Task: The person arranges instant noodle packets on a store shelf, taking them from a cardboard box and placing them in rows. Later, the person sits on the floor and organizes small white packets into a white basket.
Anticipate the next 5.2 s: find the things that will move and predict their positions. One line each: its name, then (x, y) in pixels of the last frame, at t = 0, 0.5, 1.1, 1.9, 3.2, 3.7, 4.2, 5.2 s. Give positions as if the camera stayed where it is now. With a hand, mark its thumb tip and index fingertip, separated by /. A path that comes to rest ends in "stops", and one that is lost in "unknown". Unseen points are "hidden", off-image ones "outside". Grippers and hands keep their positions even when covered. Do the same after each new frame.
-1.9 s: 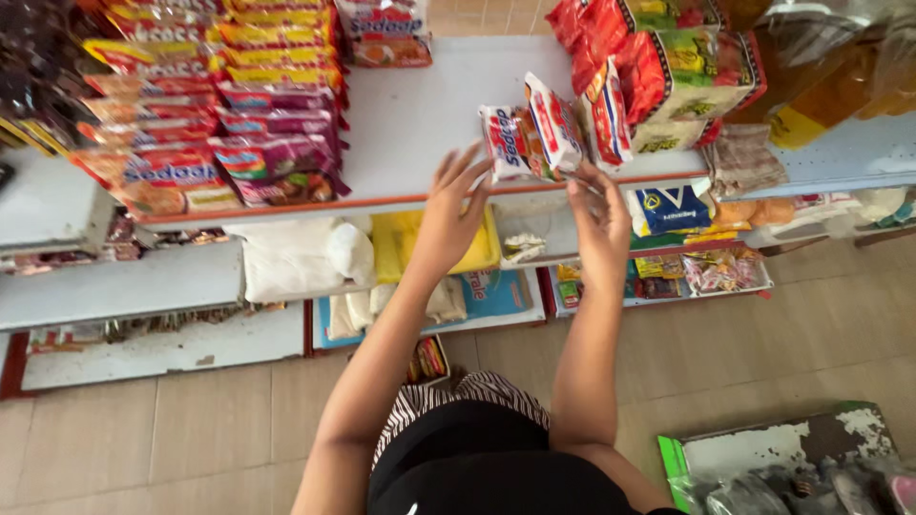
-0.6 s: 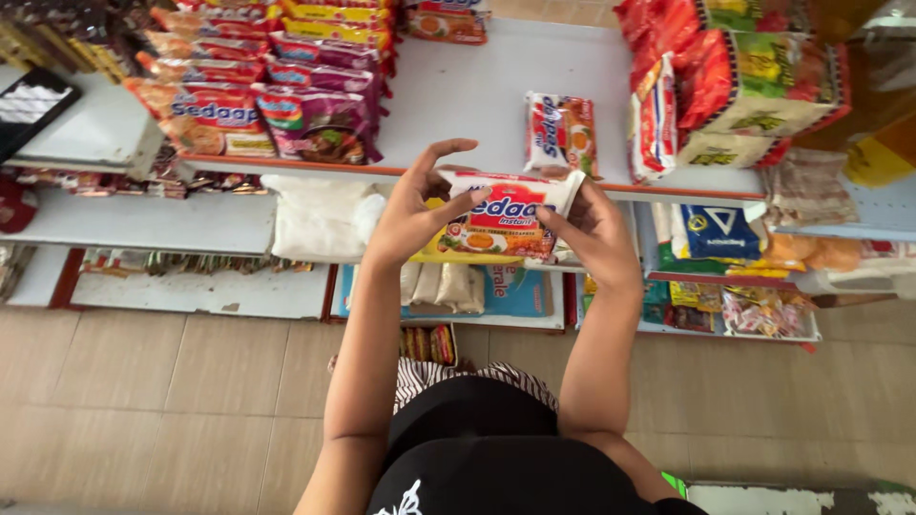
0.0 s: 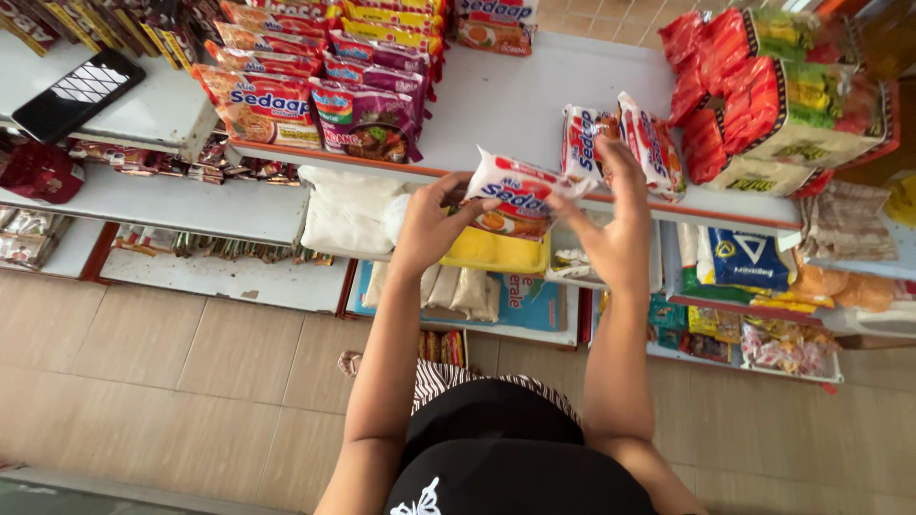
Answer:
white and red Mie Sedaap noodle packet: (522, 196) (510, 131) (489, 30) (492, 30) (493, 22) (494, 26) (493, 33) (493, 33)
white and red Mie Sedaap noodle packet: (651, 146) (651, 146) (651, 146) (651, 146) (651, 146) (651, 146) (651, 146) (671, 140)
left hand: (495, 202)/(488, 185) (472, 171)/(441, 115) (439, 120)/(425, 66) (454, 130)/(448, 87) (449, 159)/(436, 113) (471, 171)/(463, 127) (511, 180)/(506, 136) (672, 168)/(649, 117)
right hand: (554, 199)/(602, 142) (527, 148)/(533, 108) (499, 49)/(501, 1) (512, 62)/(497, 7) (494, 23)/outside (495, 24)/outside (491, 84)/(514, 13) (721, 222)/(725, 202)

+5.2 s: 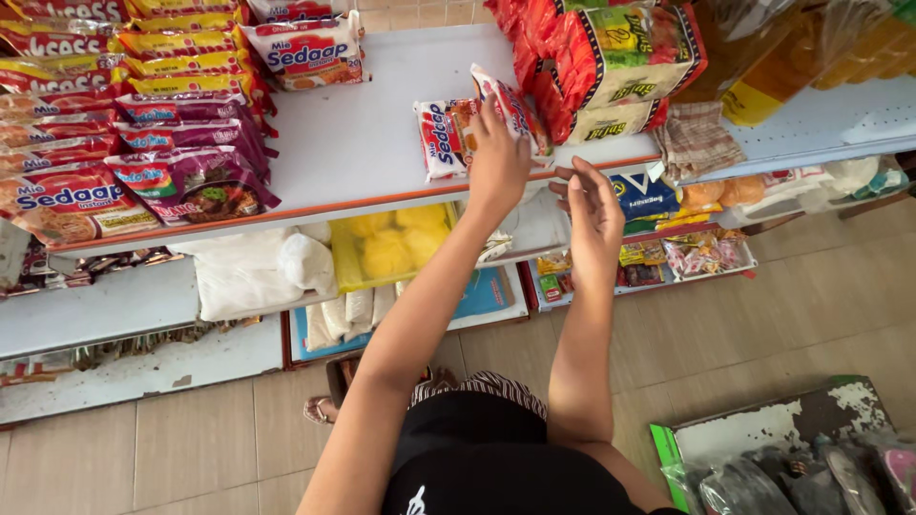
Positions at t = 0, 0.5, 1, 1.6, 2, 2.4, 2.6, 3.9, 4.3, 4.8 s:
white and red Mie Sedaap noodle packet: (514, 114) (478, 213) (428, 235) (406, 228) (370, 217) (337, 154) (315, 122) (297, 72) stops
left hand: (524, 140)/(488, 97) (438, 222)/(431, 163) (364, 204)/(381, 199) (339, 194)/(349, 197) (336, 194)/(342, 189) (270, 197)/(237, 156) (213, 198)/(204, 165) (220, 171)/(227, 146) (337, 173)/(333, 155) (461, 153)/(423, 139)
right hand: (575, 183)/(575, 161) (528, 198)/(536, 167) (469, 205)/(459, 198) (464, 188)/(454, 180) (390, 239)/(383, 171) (360, 174)/(349, 131) (323, 135)/(309, 95) (305, 110)/(298, 36) (385, 192)/(418, 128) (520, 202)/(549, 165)

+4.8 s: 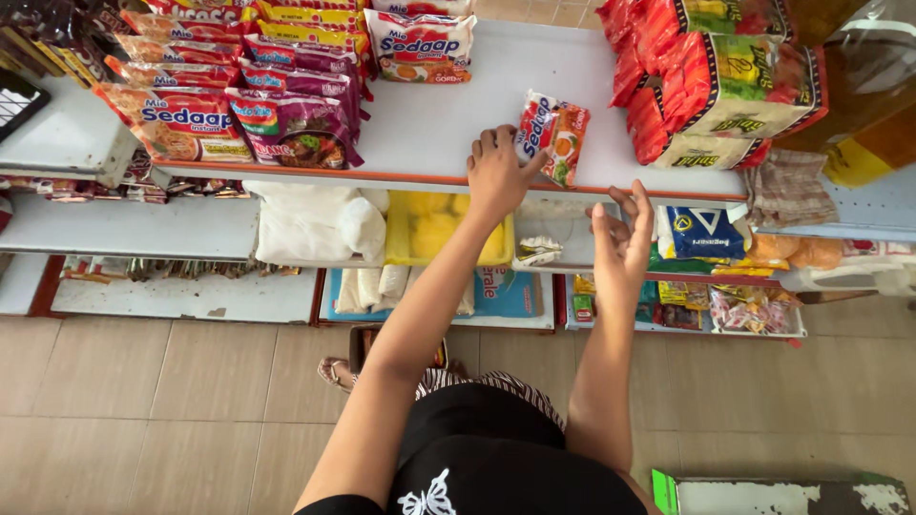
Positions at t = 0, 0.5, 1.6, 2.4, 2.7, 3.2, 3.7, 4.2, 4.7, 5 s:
white and red Mie Sedaap noodle packet: (551, 137) (534, 164) (481, 245) (444, 240) (434, 219) (407, 90) (411, 64) (416, 66) (416, 90) hidden
left hand: (546, 153)/(512, 131) (523, 181)/(498, 136) (430, 205)/(444, 215) (386, 206)/(391, 229) (387, 194)/(392, 206) (349, 173)/(317, 123) (339, 180)/(319, 142) (361, 202)/(343, 164) (359, 234)/(336, 205) (331, 284)/(310, 263)
right hand: (598, 213)/(636, 183) (591, 217)/(626, 186) (544, 221)/(528, 217) (489, 233)/(524, 186) (442, 245)/(443, 181) (417, 105)/(412, 57) (420, 72)/(425, 22) (423, 96)/(438, 32) (444, 143)/(459, 85) (441, 234)/(453, 189)

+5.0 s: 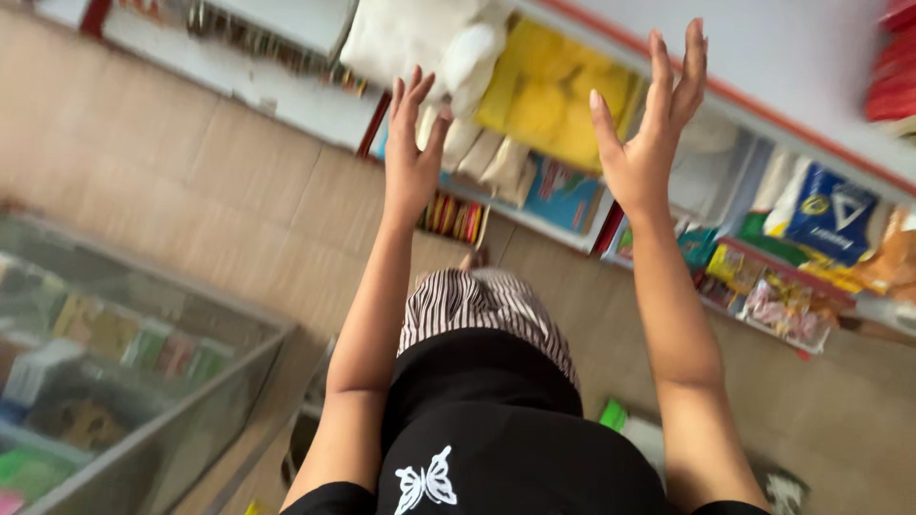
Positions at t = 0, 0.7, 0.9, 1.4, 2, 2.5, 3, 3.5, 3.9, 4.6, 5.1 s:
red and yellow Sarimi noodle packet: hidden (467, 218) (467, 218) (475, 231) (430, 242) (395, 240) (401, 222) (434, 208) (408, 202) stops
orange and yellow Mie Sedaap noodle packet: hidden hidden hidden hidden hidden hidden (457, 224) (477, 220) (462, 222) (384, 222) (378, 233)
orange and yellow Mie Sedaap noodle packet: hidden hidden hidden hidden (459, 211) (459, 211) (459, 211) (459, 211) (459, 211) (472, 235) (460, 231)
orange and yellow Mie Sedaap noodle packet: hidden hidden hidden hidden (444, 207) (444, 207) (444, 207) (444, 207) (444, 207) (465, 234) (454, 227)
left hand: (447, 112)/(433, 76) (404, 270)/(391, 248) (422, 260)/(407, 242) (435, 254)/(424, 237) (427, 252)/(421, 231) (398, 245)/(388, 245) (405, 227)/(395, 229) (439, 214)/(429, 216) (441, 247)/(437, 216) (388, 238)/(381, 236) (381, 249)/(374, 247)
right hand: (597, 102)/(655, 46) (474, 227)/(482, 202) (479, 241)/(481, 216) (481, 229)/(467, 221) (441, 252)/(431, 237) (431, 217)/(415, 206) (467, 235)/(456, 218) (475, 228)/(481, 212) (468, 237)/(457, 219) (471, 231)/(463, 224) (471, 231)/(462, 216)

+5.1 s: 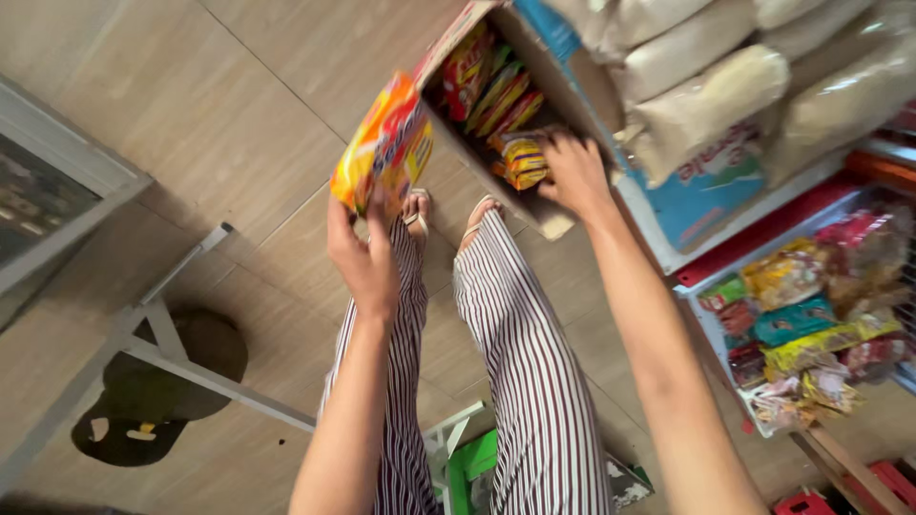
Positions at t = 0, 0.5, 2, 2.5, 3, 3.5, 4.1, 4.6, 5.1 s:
orange and yellow Mie Sedaap noodle packet: (384, 146) (413, 375) hidden hidden hidden hidden hidden hidden hidden
orange and yellow Mie Sedaap noodle packet: (525, 167) outside hidden hidden hidden hidden hidden hidden hidden
orange and yellow Mie Sedaap noodle packet: (517, 152) (744, 385) hidden hidden hidden hidden hidden hidden hidden
left hand: (376, 196)/(361, 177) (369, 486)/(349, 399) unknown
right hand: (545, 179)/(545, 142) outside/(878, 397) unknown

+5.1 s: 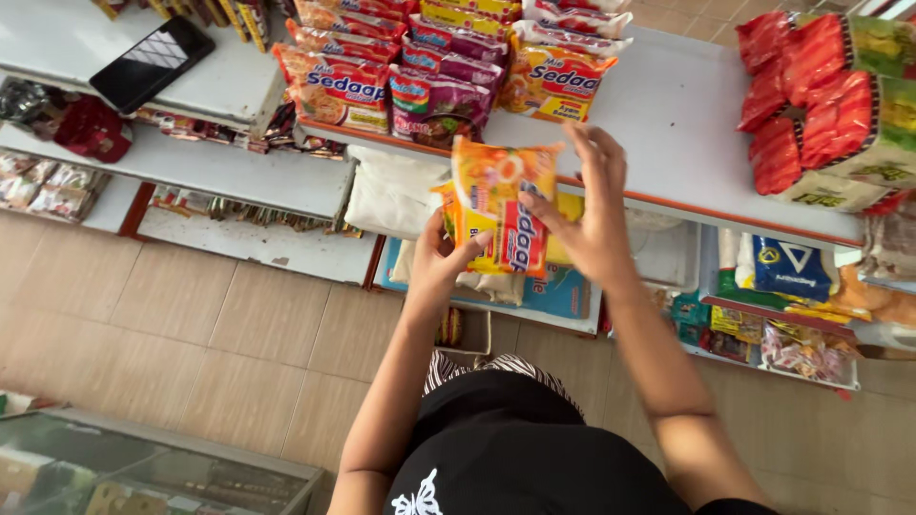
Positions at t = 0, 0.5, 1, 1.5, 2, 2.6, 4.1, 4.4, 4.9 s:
orange and yellow Mie Sedaap noodle packet: (452, 215) (449, 227) (452, 236) (460, 239) (461, 243) (451, 244) (542, 237) (538, 224) (578, 137)
orange and yellow Mie Sedaap noodle packet: (504, 206) (507, 222) (544, 133) (541, 105) (542, 100) (551, 101) stops
left hand: (485, 235)/(473, 201) (458, 231)/(454, 204) (419, 240)/(420, 222) (430, 246)/(429, 225) (431, 247)/(431, 231) (421, 250)/(421, 234) (518, 253)/(514, 236) (517, 241)/(512, 218) (493, 221)/(487, 187)
right hand: (525, 198)/(571, 129) (520, 235)/(530, 199) (555, 142)/(559, 109) (554, 120)/(547, 78) (551, 109)/(550, 53) (529, 130)/(553, 63) (574, 248)/(584, 211) (586, 249)/(647, 183) (595, 176)/(618, 157)

